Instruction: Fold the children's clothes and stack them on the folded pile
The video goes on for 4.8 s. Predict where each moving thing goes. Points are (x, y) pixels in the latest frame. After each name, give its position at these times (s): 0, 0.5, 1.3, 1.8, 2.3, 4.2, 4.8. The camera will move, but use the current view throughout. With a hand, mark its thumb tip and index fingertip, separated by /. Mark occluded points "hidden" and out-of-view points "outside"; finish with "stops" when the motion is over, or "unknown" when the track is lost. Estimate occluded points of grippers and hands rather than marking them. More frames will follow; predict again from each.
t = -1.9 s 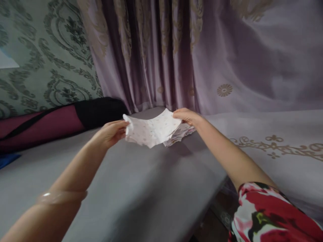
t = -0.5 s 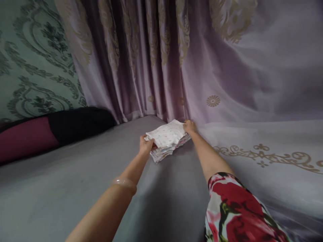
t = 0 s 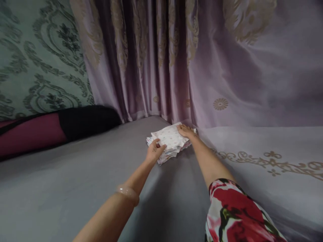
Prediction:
left hand: (165, 145)/(160, 140) (159, 151)/(157, 145) (8, 207)/(11, 203) (6, 206)/(10, 203) unknown
right hand: (177, 125)/(178, 126) (164, 131)/(166, 127) (150, 139)/(149, 132) (9, 235)/(29, 207) outside/(8, 218) outside/(7, 221) outside/(8, 222)

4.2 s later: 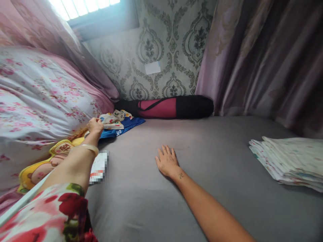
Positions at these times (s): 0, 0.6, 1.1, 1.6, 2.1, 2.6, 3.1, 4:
blue Pepsi T-shirt: (121, 129) (119, 125) (118, 121) (140, 118) (167, 157) (173, 159) (178, 167) (181, 165)
cream garment with colorful print: (112, 120) (107, 124) stops
right hand: (156, 157)/(158, 149) (157, 158)/(159, 150) (157, 158)/(158, 150) (184, 125)/(176, 127) (187, 131)/(186, 131) (197, 131)/(194, 131) (200, 136)/(197, 133) (188, 132)/(190, 134)

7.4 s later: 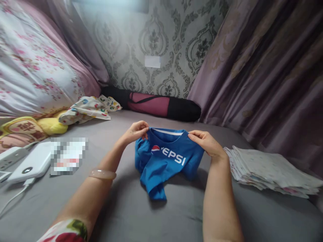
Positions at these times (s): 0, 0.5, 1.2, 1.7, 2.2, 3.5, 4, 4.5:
blue Pepsi T-shirt: (166, 159) (162, 146) (170, 125) (174, 118) (175, 125) (179, 123) (181, 127) (163, 171)
left hand: (152, 129)/(149, 129) (139, 105)/(137, 106) (144, 69)/(140, 71) (148, 67)/(145, 68) (150, 70)/(147, 76) (153, 73)/(155, 75) (120, 53)/(121, 48) unknown
right hand: (188, 135)/(185, 136) (193, 114)/(191, 116) (215, 85)/(210, 85) (210, 85)/(207, 85) (220, 89)/(216, 98) (217, 76)/(213, 83) (275, 79)/(262, 69) (218, 97)/(213, 100)

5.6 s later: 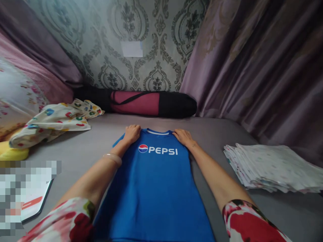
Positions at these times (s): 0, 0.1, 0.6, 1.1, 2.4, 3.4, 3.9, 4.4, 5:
blue Pepsi T-shirt: (155, 178) (156, 177) (156, 177) (157, 175) (160, 179) (155, 176) (156, 171) stops
left hand: (141, 130)/(140, 131) (141, 129)/(141, 131) (147, 129)/(143, 131) (174, 140)/(176, 135) (177, 143)/(176, 136) (145, 131)/(145, 131) (145, 128)/(143, 128) (127, 131)/(123, 134) (123, 131)/(122, 131)
right hand: (173, 133)/(174, 135) (173, 132)/(174, 133) (169, 131)/(170, 131) (173, 125)/(175, 135) (196, 141)/(196, 142) (171, 132)/(171, 132) (170, 129)/(170, 129) (192, 129)/(193, 127) (193, 137)/(194, 136)

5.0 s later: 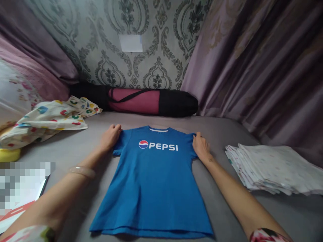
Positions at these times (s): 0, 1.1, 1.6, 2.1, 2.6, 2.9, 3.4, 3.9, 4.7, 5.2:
blue Pepsi T-shirt: (155, 171) (155, 173) (154, 163) (153, 169) (153, 170) (153, 171) (155, 171) (157, 172) stops
left hand: (122, 130)/(121, 131) (143, 140)/(142, 132) (174, 185)/(174, 178) (200, 229)/(195, 228) (198, 223)/(202, 216) (203, 224)/(201, 226) outside outside outside/(188, 223) (100, 208)/(101, 205)
right hand: (194, 136)/(195, 136) (177, 139)/(179, 133) (193, 153)/(189, 151) (196, 159)/(190, 158) (194, 159)/(188, 158) (196, 158)/(190, 158) (197, 157)/(193, 160) (198, 156)/(193, 159) (180, 188)/(176, 169) (184, 197)/(179, 178)

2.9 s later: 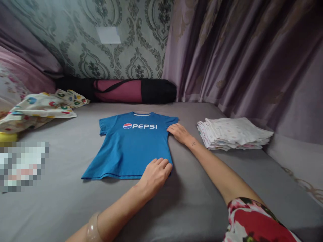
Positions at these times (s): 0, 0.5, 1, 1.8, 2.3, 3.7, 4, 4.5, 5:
left hand: (168, 169)/(168, 171) (177, 181)/(176, 181) (174, 177)/(180, 176) (147, 176)/(153, 163) (90, 162)/(92, 165) (81, 177)/(94, 166) (81, 176)/(91, 171) (75, 179)/(82, 176) (68, 171)/(77, 171)
right hand: (171, 131)/(167, 132) (172, 130)/(169, 133) (173, 130)/(169, 133) (155, 151)/(154, 140) (157, 156)/(157, 146) (151, 158)/(152, 147) (135, 134)/(140, 126) (99, 151)/(109, 137) (56, 208)/(66, 182)

